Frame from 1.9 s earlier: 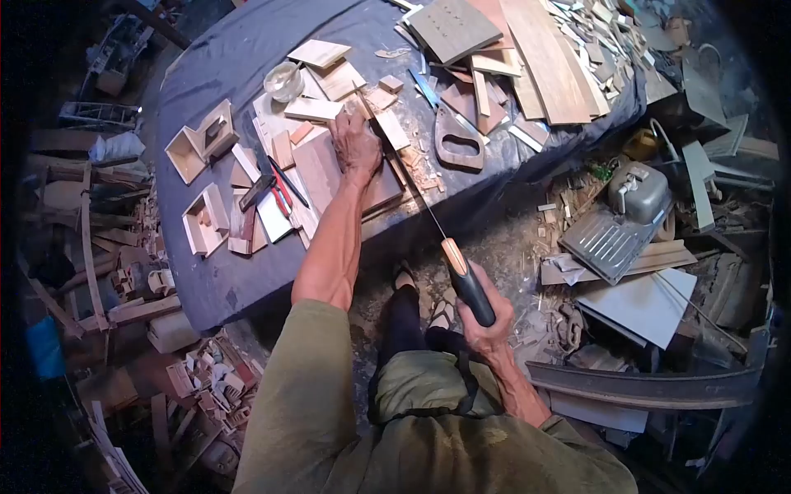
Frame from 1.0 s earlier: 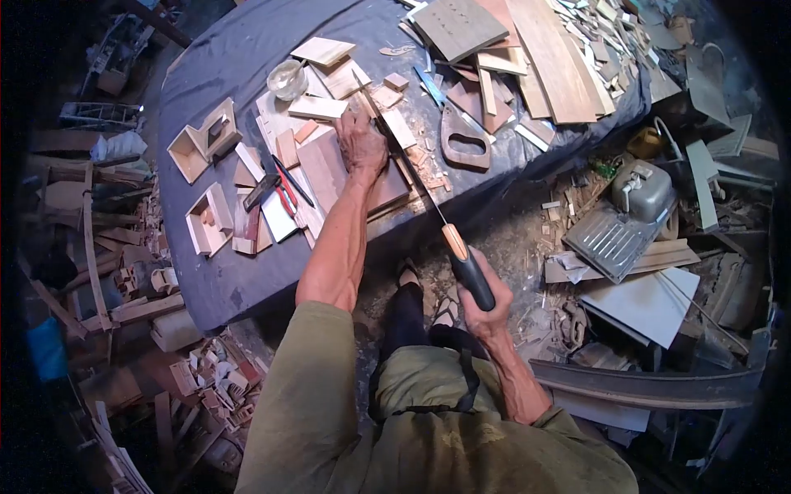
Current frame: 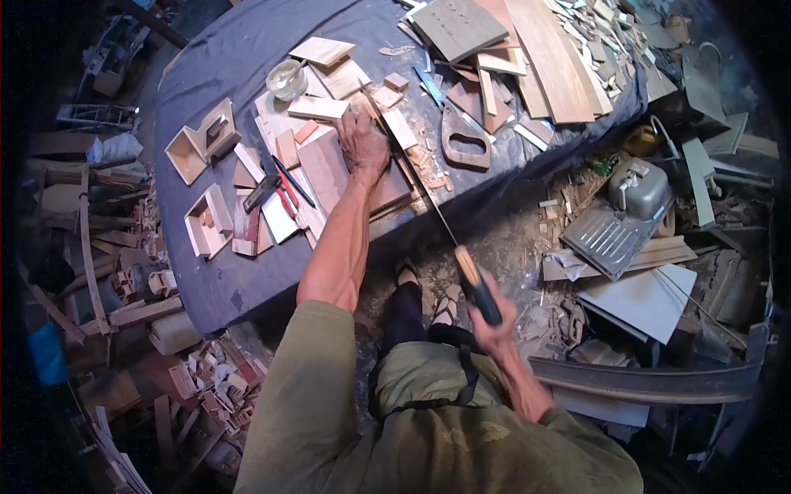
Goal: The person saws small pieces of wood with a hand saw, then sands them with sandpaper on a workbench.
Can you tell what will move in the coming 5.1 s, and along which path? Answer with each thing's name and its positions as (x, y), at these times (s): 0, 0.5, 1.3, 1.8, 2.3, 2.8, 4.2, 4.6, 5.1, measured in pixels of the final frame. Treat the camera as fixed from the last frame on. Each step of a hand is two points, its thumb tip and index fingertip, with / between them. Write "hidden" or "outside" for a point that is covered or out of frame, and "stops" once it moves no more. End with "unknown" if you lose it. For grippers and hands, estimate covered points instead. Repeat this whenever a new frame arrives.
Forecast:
long hand saw with black and orange handle: (442, 220) (456, 239) (456, 248) (448, 233) (446, 235) (451, 225) (462, 244) (449, 228) (449, 230)
right hand: (475, 304)/(479, 269) (489, 324)/(497, 288) (485, 337)/(497, 300) (478, 321)/(489, 280) (474, 323)/(486, 280) (481, 304)/(494, 265) (495, 335)/(507, 290) (475, 314)/(490, 270) (476, 316)/(490, 277)

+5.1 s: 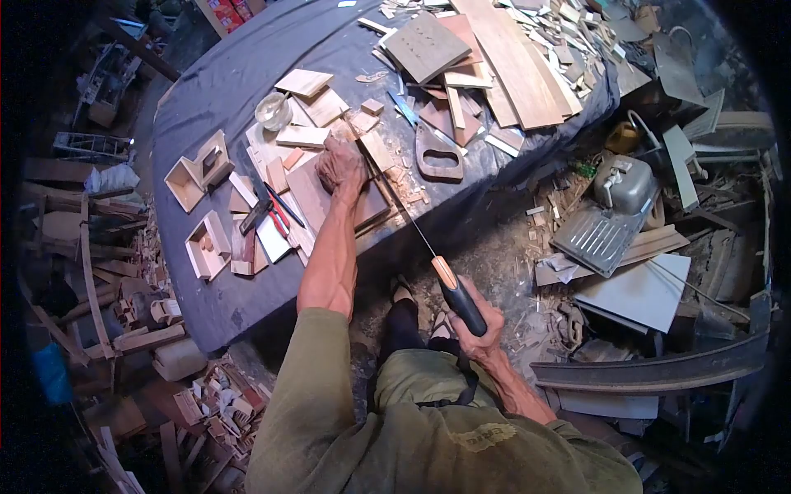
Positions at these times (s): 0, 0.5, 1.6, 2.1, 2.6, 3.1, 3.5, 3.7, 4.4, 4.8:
long hand saw with black and orange handle: (421, 236) (422, 236) (432, 246) (435, 242) (442, 259) (446, 261) (428, 239) (424, 232) (438, 257) (422, 231)
left hand: (345, 143)/(339, 147) (345, 135)/(345, 146) (344, 136)/(341, 138) (371, 176)/(349, 149) (365, 175)/(348, 161) (369, 176)/(353, 157) (367, 181)/(351, 162) (366, 183)/(352, 164) (356, 177)/(354, 173) (357, 178)/(353, 171)
right hand: (454, 313)/(463, 275) (456, 317)/(463, 279) (470, 323)/(477, 286) (475, 319)/(483, 283) (478, 341)/(488, 307) (487, 341)/(491, 305) (464, 319)/(474, 281) (461, 308)/(465, 270) (473, 335)/(480, 295) (461, 311)/(465, 272)

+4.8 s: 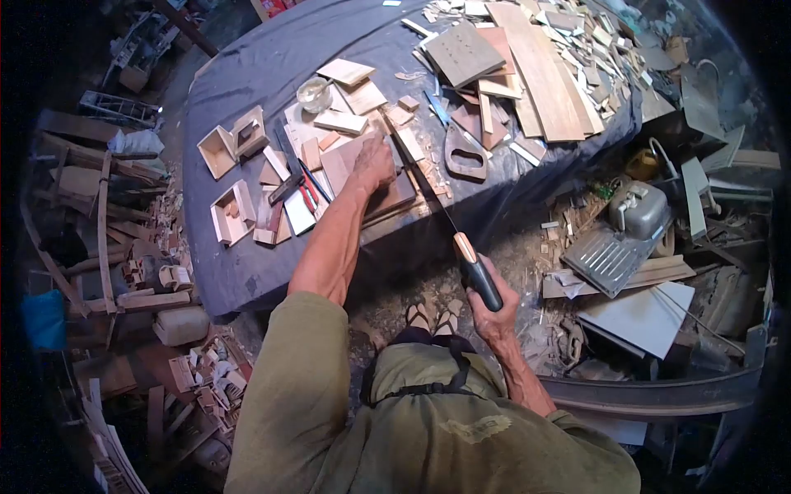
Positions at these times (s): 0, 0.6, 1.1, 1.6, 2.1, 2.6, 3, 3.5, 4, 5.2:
long hand saw with black and orange handle: (446, 216) (449, 234) (454, 234) (448, 219) (454, 231) (446, 221) (461, 247) (462, 224) (445, 207) (450, 222)
left hand: (388, 165)/(385, 159) (390, 162)/(385, 154) (389, 162)/(386, 156) (390, 166)/(386, 158) (388, 164)/(385, 155) (388, 163)/(384, 156) (393, 167)/(384, 153) (401, 169)/(389, 150) (399, 171)/(386, 156) (396, 171)/(387, 142)
right hand: (472, 294)/(480, 258) (476, 313)/(484, 278) (478, 311)/(490, 277) (475, 303)/(481, 266) (478, 307)/(488, 275) (478, 286)/(477, 262) (491, 308)/(494, 291) (496, 277)/(501, 258) (484, 254)/(486, 236) (489, 274)/(494, 253)

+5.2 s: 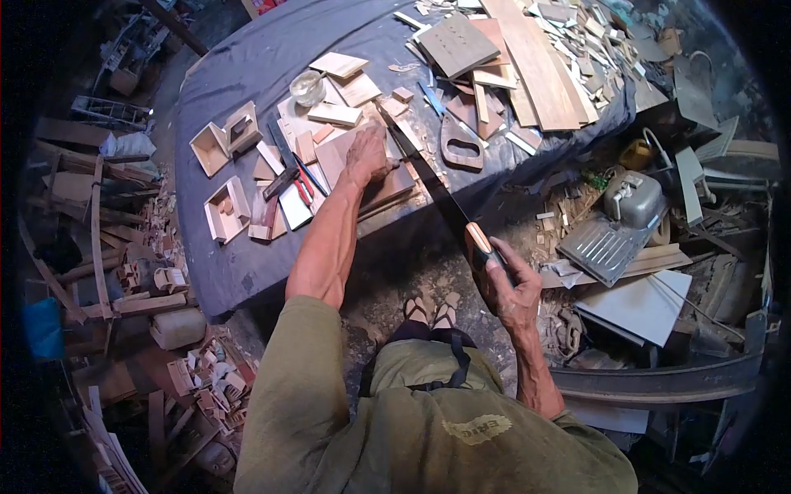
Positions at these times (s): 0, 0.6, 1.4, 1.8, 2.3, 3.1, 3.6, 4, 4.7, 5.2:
long hand saw with black and orange handle: (450, 210) (446, 209) (450, 209) (495, 264) (457, 192) (451, 200) (457, 211) (457, 200) (485, 243) (477, 225)
left hand: (392, 162)/(383, 133) (395, 163)/(384, 134) (389, 160)/(386, 146) (397, 162)/(385, 147) (394, 161)/(385, 145) (388, 159)/(382, 134) (392, 158)/(384, 140) (393, 159)/(383, 146) (394, 155)/(382, 137) (384, 143)/(390, 122)
right hand: (491, 261)/(495, 240) (488, 269)/(493, 239) (488, 281)/(493, 245) (526, 349)/(538, 317) (487, 262)/(495, 227) (486, 267)/(492, 230) (490, 284)/(496, 245) (488, 263)/(495, 229) (511, 317)/(525, 284) (501, 299)/(514, 266)

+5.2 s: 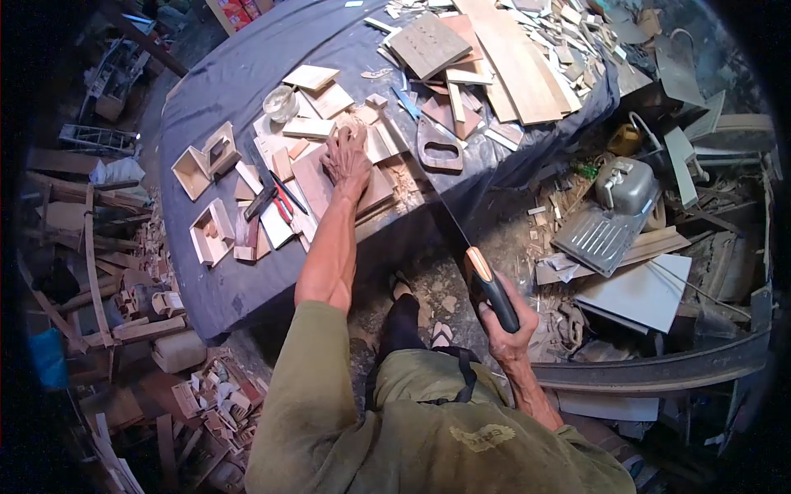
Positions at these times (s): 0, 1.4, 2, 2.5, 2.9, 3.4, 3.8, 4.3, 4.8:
long hand saw with black and orange handle: (455, 231) (445, 234) (439, 242) (439, 243) (442, 244) (443, 248) (436, 247) (425, 228) (423, 230)
left hand: (358, 153)/(363, 131) (357, 153)/(348, 148) (355, 153)/(350, 147) stops
right hand: (486, 307)/(498, 271) (477, 312)/(491, 277) (474, 318)/(486, 281) (476, 321)/(488, 285) (478, 323)/(490, 287) (478, 325)/(489, 290) (468, 327)/(480, 290) (459, 308)/(467, 271) (455, 305)/(464, 267)

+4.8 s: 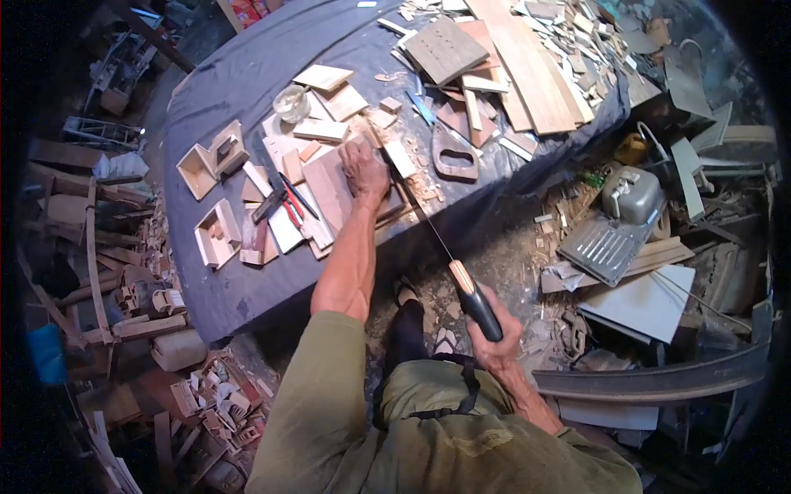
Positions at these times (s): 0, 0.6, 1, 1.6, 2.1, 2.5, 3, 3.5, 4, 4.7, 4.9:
long hand saw with black and orange handle: (442, 242) (451, 254) (443, 240) (444, 244) (442, 240) (451, 263) (441, 236) (437, 223) (433, 225) (441, 229) (452, 247)
left hand: (370, 151)/(368, 147) (373, 150)/(368, 142) (373, 150)/(369, 141) (372, 154)/(369, 138) (371, 156)/(371, 148) (370, 153)/(368, 144) (372, 152)/(372, 142) (368, 147)/(365, 133) (367, 140)/(361, 123) (371, 142)/(367, 137) (372, 149)/(369, 143)
right hand: (472, 318)/(483, 280) (485, 332)/(495, 300) (477, 318)/(485, 284) (479, 323)/(484, 289) (476, 321)/(482, 288) (483, 333)/(487, 303) (477, 314)/(482, 279) (472, 292)/(476, 257) (465, 297)/(471, 261) (475, 308)/(480, 270) (485, 326)/(493, 286)

